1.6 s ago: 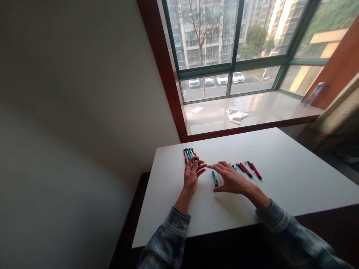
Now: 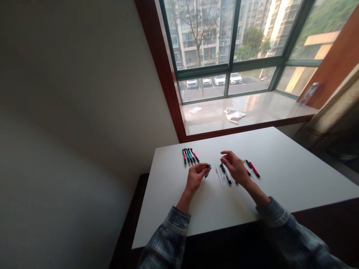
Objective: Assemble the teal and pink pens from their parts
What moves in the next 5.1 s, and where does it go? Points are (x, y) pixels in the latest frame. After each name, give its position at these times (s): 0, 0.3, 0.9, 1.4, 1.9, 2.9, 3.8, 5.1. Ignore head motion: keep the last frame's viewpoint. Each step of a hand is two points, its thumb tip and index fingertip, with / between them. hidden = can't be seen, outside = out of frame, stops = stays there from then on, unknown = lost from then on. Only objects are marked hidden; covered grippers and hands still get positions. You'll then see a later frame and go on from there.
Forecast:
teal pen barrel: (208, 170) (209, 171) (208, 171) (208, 172) (207, 170) (208, 170) (191, 162) (206, 168)
thin ink refill: (219, 176) (219, 176) (219, 176) (219, 176) (216, 173) (215, 157) (185, 153) (213, 163)
left hand: (211, 168)/(209, 165) (212, 169)/(211, 166) (213, 170)/(212, 167) (213, 170)/(211, 167) (211, 169)/(209, 165) (213, 170)/(211, 166) (192, 160)/(189, 156) (210, 169)/(209, 166)
right hand: (222, 158)/(220, 154) (219, 160)/(215, 159) (212, 163)/(211, 165) (211, 164)/(209, 166) (218, 175)/(221, 176) (216, 157)/(216, 155) (189, 207)/(190, 207) (219, 159)/(220, 159)

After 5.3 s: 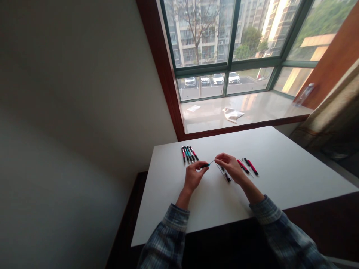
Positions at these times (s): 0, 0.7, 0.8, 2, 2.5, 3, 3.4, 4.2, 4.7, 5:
black pen top with clip: hidden (206, 165) (206, 165) (222, 158) (212, 163) (213, 164) (213, 164) (216, 166) stops
right hand: (215, 160)/(216, 160) (208, 168)/(208, 165) (209, 166)/(209, 164) (222, 159)/(222, 158) (216, 163)/(214, 162) (217, 163)/(218, 165) (214, 162)/(217, 165) (216, 163)/(219, 168) (216, 164)/(220, 170) (217, 165)/(222, 172)

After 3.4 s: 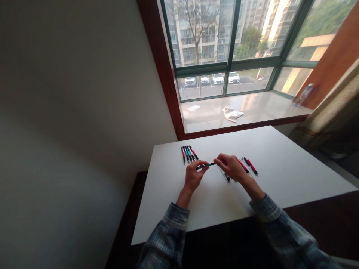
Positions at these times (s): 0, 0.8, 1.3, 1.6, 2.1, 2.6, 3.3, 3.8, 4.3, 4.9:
teal pen barrel: (204, 166) (208, 168) (208, 168) (208, 169) (207, 162) (199, 151) (196, 152) stops
black pen top with clip: (213, 164) (216, 165) (216, 167) (216, 167) (217, 162) (203, 154) hidden hidden hidden hidden
black pen top with clip: (222, 167) (222, 167) (222, 167) (222, 167) (222, 167) (222, 167) (222, 167) (221, 165) (207, 166) (202, 164)
left hand: (210, 166)/(210, 164) (211, 168)/(211, 166) (212, 169)/(212, 167) (212, 169)/(212, 167) (203, 162)/(201, 157) (193, 159)/(193, 155) (196, 161)/(196, 156) (196, 161)/(197, 157) (209, 165)/(205, 156) (206, 164)/(206, 162)
right hand: (214, 161)/(217, 165) (216, 162)/(219, 168) (216, 163)/(220, 169) (217, 164)/(222, 171) (221, 164)/(217, 162) (203, 155)/(203, 153) (225, 164)/(219, 155) (222, 169)/(217, 160) (208, 173)/(203, 161) (215, 157)/(214, 158)

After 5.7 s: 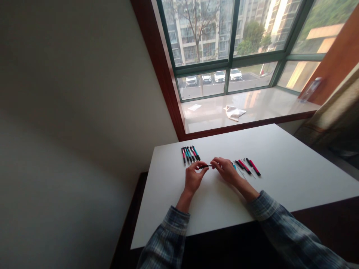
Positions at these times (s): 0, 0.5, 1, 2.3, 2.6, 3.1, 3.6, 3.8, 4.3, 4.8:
gray pen barrel with black grip: hidden hidden hidden (215, 173) (211, 174) (209, 172) (207, 174) (208, 174) (209, 175) (207, 171)
left hand: (209, 167)/(208, 166) (211, 168)/(209, 166) (211, 169)/(209, 167) (211, 168)/(212, 166) (211, 168)/(211, 166) (208, 165)/(208, 163) (213, 169)/(212, 166) (214, 170)/(213, 168) (215, 172)/(215, 168) (211, 167)/(210, 164)
right hand: (211, 163)/(211, 167) (211, 165)/(212, 169) (211, 166)/(214, 170) (219, 182)/(211, 160) (218, 180)/(213, 163) (224, 170)/(224, 171) (219, 163)/(217, 164) (217, 164)/(215, 164) (213, 167)/(214, 167) (225, 167)/(227, 169)

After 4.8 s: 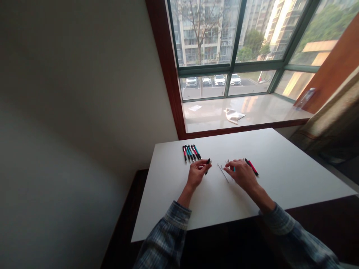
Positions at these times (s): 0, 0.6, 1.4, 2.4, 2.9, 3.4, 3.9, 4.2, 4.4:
thin ink refill: (223, 173) (223, 173) (223, 173) (217, 173) (218, 152) (214, 153) (214, 151) (212, 158) (211, 157)
left hand: (212, 164)/(211, 162) (208, 161)/(207, 159) (210, 163)/(209, 161) (206, 160)/(205, 158) (212, 164)/(210, 162) stops
right hand: (225, 166)/(226, 167) (235, 151)/(232, 150) (214, 153)/(213, 152) (221, 173)/(220, 175) (216, 153)/(217, 153) (213, 155)/(213, 154) (213, 154)/(214, 153) (213, 161)/(212, 159) (219, 161)/(221, 162)

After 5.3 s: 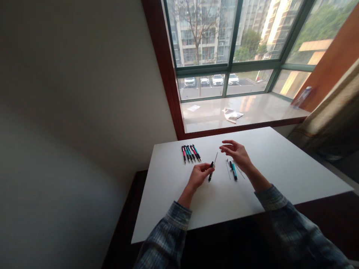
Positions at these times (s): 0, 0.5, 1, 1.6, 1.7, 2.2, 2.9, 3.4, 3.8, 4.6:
gray pen barrel with black grip: (211, 173) (212, 174) (211, 174) (197, 159) (195, 160) (197, 160) (197, 161) (200, 162) (201, 162) (204, 161)
black pen top with clip: (212, 164) (212, 165) (212, 161) (221, 147) (219, 150) (218, 148) (215, 151) (211, 156) (211, 158) (211, 159)
thin ink refill: (215, 158) (216, 159) (216, 159) (205, 153) (205, 153) (208, 153) (208, 155) hidden hidden hidden
left hand: (216, 169)/(215, 167) (217, 169)/(216, 167) (216, 169)/(216, 168) (202, 158)/(201, 157) (199, 158)/(199, 157) (200, 159)/(201, 158) (201, 160)/(202, 158) (204, 161)/(205, 159) (205, 162)/(206, 160) (207, 163)/(208, 160)
right hand: (222, 148)/(221, 143) (219, 152)/(218, 145) (212, 164)/(212, 162) (223, 143)/(218, 142) (218, 147)/(218, 147) (221, 147)/(217, 146) (219, 149)/(215, 149) (214, 157)/(212, 154) (214, 158)/(212, 156) (213, 158)/(215, 161)

